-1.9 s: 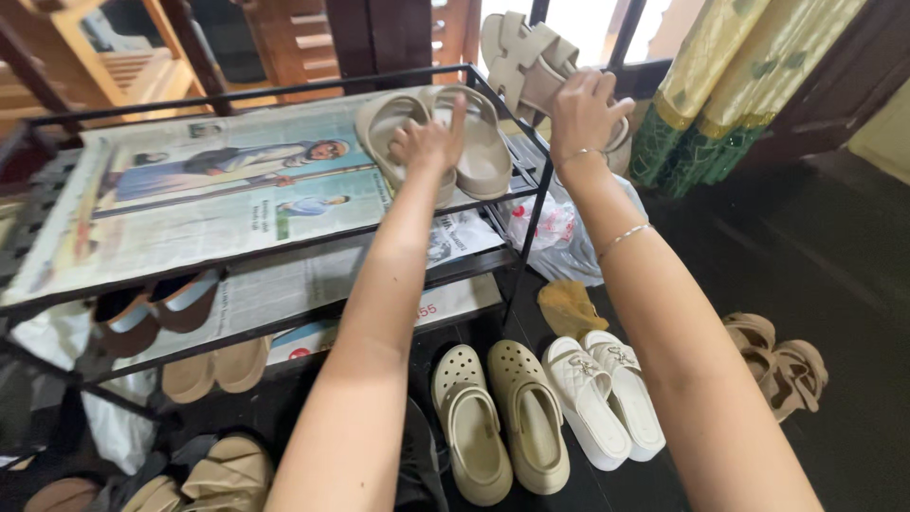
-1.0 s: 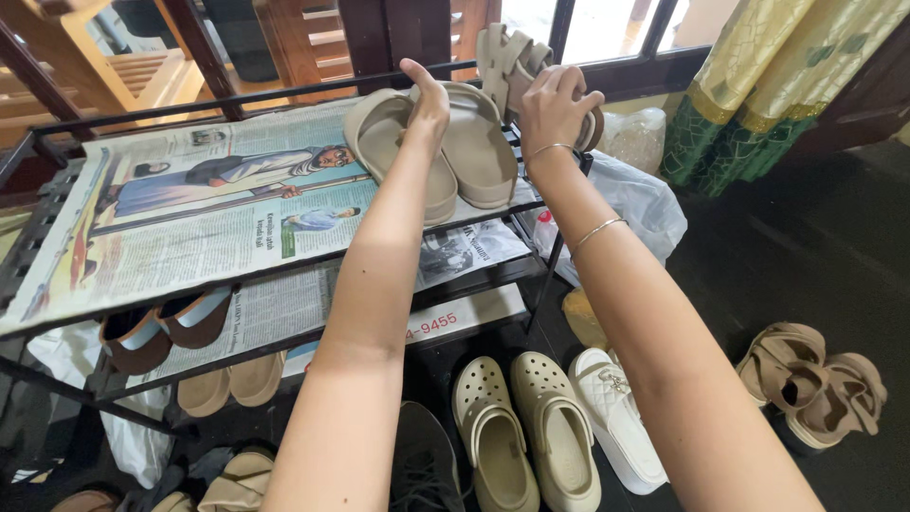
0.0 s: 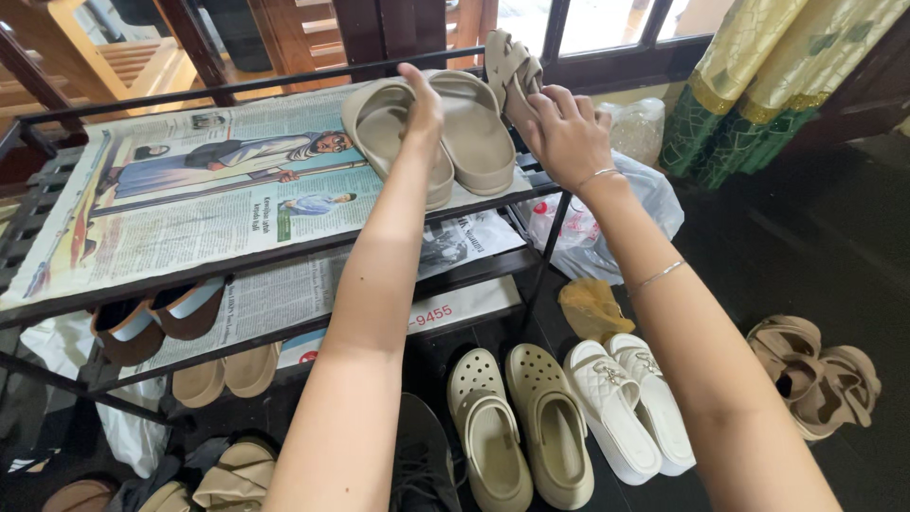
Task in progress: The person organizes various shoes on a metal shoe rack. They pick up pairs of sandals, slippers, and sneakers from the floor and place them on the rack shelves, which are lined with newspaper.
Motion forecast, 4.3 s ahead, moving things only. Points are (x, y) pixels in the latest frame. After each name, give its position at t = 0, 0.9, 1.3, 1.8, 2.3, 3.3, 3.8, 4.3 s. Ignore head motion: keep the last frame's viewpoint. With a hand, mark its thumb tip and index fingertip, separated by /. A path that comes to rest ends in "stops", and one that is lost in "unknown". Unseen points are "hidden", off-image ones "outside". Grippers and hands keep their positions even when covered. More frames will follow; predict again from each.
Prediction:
beige H-strap flat sandal: (512, 92) (516, 111) (504, 109) (502, 109) (508, 108) (514, 87) (514, 104) (514, 104)
beige H-strap flat sandal: (532, 82) (540, 111) (518, 104) (529, 238) hidden hidden hidden hidden
left hand: (406, 63)/(418, 90) (398, 76)/(413, 100) (402, 77)/(414, 100) (405, 72)/(416, 95) (425, 79)/(447, 104) (433, 84)/(429, 108) (447, 100)/(436, 110) (445, 137)/(420, 108)
right hand: (530, 127)/(532, 98) (560, 152)/(562, 122) (532, 138)/(529, 129) (595, 118)/(606, 105) (538, 152)/(547, 149) (534, 104)/(548, 125) (632, 101)/(638, 119) (551, 272)/(555, 266)

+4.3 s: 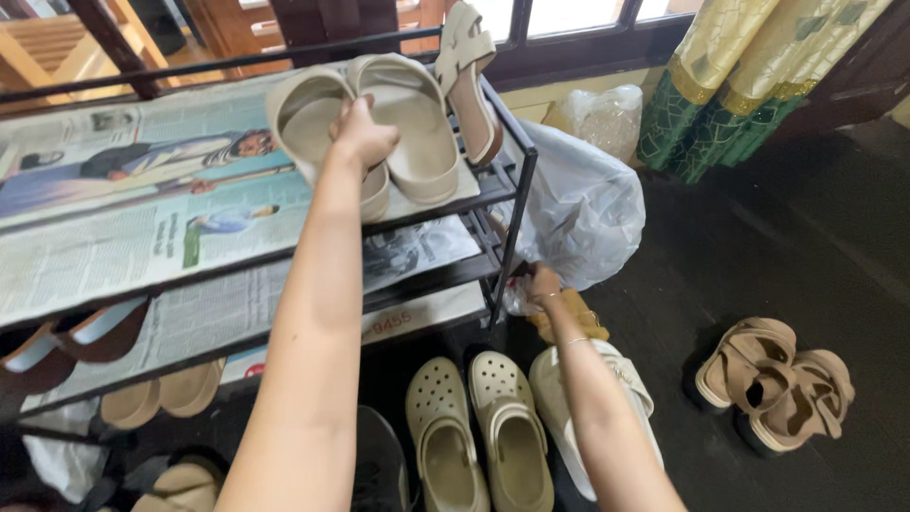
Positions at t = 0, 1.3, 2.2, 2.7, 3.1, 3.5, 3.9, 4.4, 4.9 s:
beige H-strap flat sandal: hidden (566, 144) (475, 68) (479, 81) (470, 83) (475, 88) (488, 127) stops
left hand: (393, 132)/(367, 98) (391, 143)/(368, 105) (405, 135)/(378, 105) (392, 137)/(375, 102) (402, 110)/(373, 98) (408, 111)/(376, 102) (406, 99)/(377, 99) (482, 349)/(461, 298) outside/(61, 491)
right hand: (522, 269)/(527, 262) (590, 190)/(596, 178) (462, 155)/(453, 129) (489, 148)/(485, 111) (477, 145)/(473, 114) (471, 165)/(460, 125) (484, 181)/(490, 131) (512, 300)/(480, 312) (470, 485)/(435, 474)

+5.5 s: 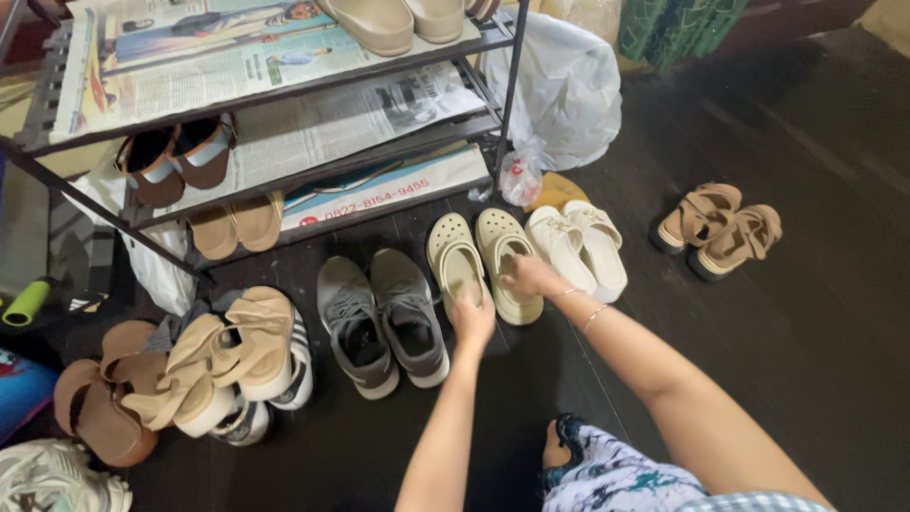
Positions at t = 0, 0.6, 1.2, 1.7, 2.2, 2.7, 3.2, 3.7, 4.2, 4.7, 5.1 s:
pair of cream clogs: (485, 267) (485, 267) (488, 268) (481, 262) (394, 186) (347, 173) (344, 164) (342, 163) (331, 140) (324, 141) (319, 140)
left hand: (486, 297)/(474, 284) (501, 339)/(481, 302) (509, 348)/(483, 305) (490, 318)/(467, 297) (335, 283)/(312, 275) (303, 263)/(285, 254) (288, 207)/(270, 176) (301, 220)/(292, 188) (300, 226)/(292, 190) (294, 222)/(290, 184) (300, 217)/(271, 185)
right hand: (501, 283)/(518, 266) (471, 267)/(508, 253) (481, 270)/(497, 255) (479, 253)/(498, 240) (388, 171)/(412, 152) (334, 158)/(357, 141) (329, 143)/(354, 125) (328, 140)/(350, 121) (310, 108)/(325, 86) (295, 100)/(306, 84) (285, 99)/(301, 80)

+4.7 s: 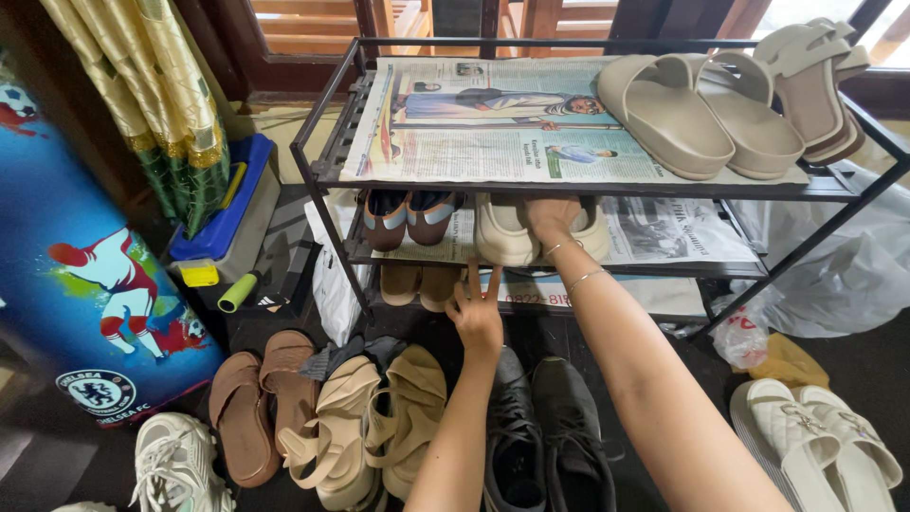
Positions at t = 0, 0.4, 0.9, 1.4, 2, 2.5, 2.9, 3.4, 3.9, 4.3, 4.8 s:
pair of white platform slides: (816, 448) (816, 448) (816, 448) (816, 448) (816, 448) (816, 448) (817, 461) (834, 474) (783, 427) (741, 320) (681, 256)
left hand: (484, 302)/(496, 265) (491, 299)/(481, 262) (511, 309)/(503, 256) (525, 298)/(522, 238) (603, 387)/(553, 345) outside outside outside/(739, 497) (698, 463)/(694, 419) (632, 401)/(614, 361) (629, 394)/(614, 361)
right hand: (528, 184)/(543, 172) (523, 183)/(543, 169) (568, 265)/(595, 231) (562, 276)/(583, 232) (736, 483)/(746, 467) (848, 487)/(861, 480) (797, 446)/(822, 449) (832, 451)/(836, 464) (794, 396)/(798, 410) (756, 267)/(759, 281) (684, 208)/(696, 207)

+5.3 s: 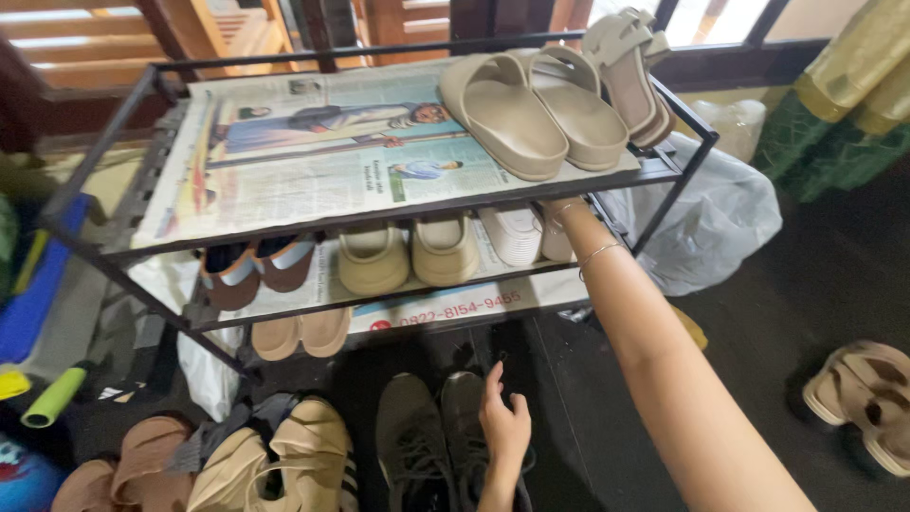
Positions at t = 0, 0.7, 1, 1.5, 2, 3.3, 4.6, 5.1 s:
pair of tan strappy black-soled sandals: (864, 401) (864, 401) (864, 401) (864, 401) (864, 401) (864, 401) (881, 458) (715, 488)
left hand: (515, 394)/(499, 365) (510, 325)/(474, 283) (491, 329)/(468, 285) (470, 317)/(455, 282) (427, 330)/(398, 291) (541, 316)/(541, 283) outside/(672, 494) (575, 510)/(555, 475)
right hand: (520, 176)/(519, 155) (572, 318)/(574, 268) (539, 323)/(520, 275) (500, 330)/(474, 282) (462, 333)/(442, 282) (591, 323)/(588, 280) (814, 434)/(830, 437) (695, 406)/(714, 432)

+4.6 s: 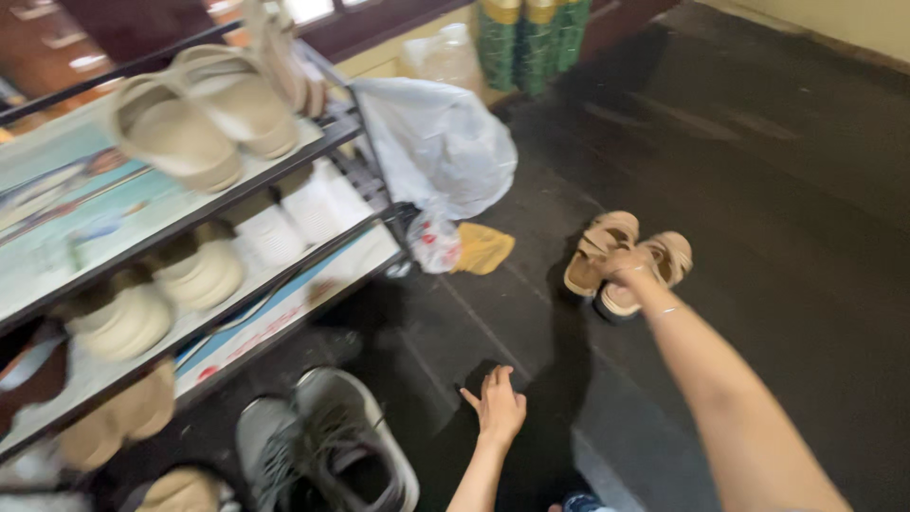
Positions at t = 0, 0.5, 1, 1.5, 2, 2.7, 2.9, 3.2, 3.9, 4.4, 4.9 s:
pair of tan strappy black-soled sandals: (628, 263) (465, 369) (207, 456) (182, 464) (206, 408) (225, 361) (227, 355) (221, 352) (224, 344) stops
left hand: (514, 396)/(506, 368) (416, 426)/(394, 407) (267, 485)/(253, 480) (306, 451)/(199, 471) (318, 392)/(229, 445) (289, 370)/(252, 400) (288, 353)/(252, 386) (286, 341)/(257, 362) (254, 336)/(224, 360) (297, 404)/(230, 391) (179, 495)/(163, 429)
right hand: (588, 268)/(602, 264) (444, 300)/(476, 310) (237, 388)/(259, 379) (222, 394)/(223, 381) (216, 401)/(217, 390) (222, 379)/(222, 370) (222, 370)/(221, 360) (218, 360)/(208, 348) (235, 362)/(227, 331) (359, 313)/(345, 337) (292, 361)/(303, 360)

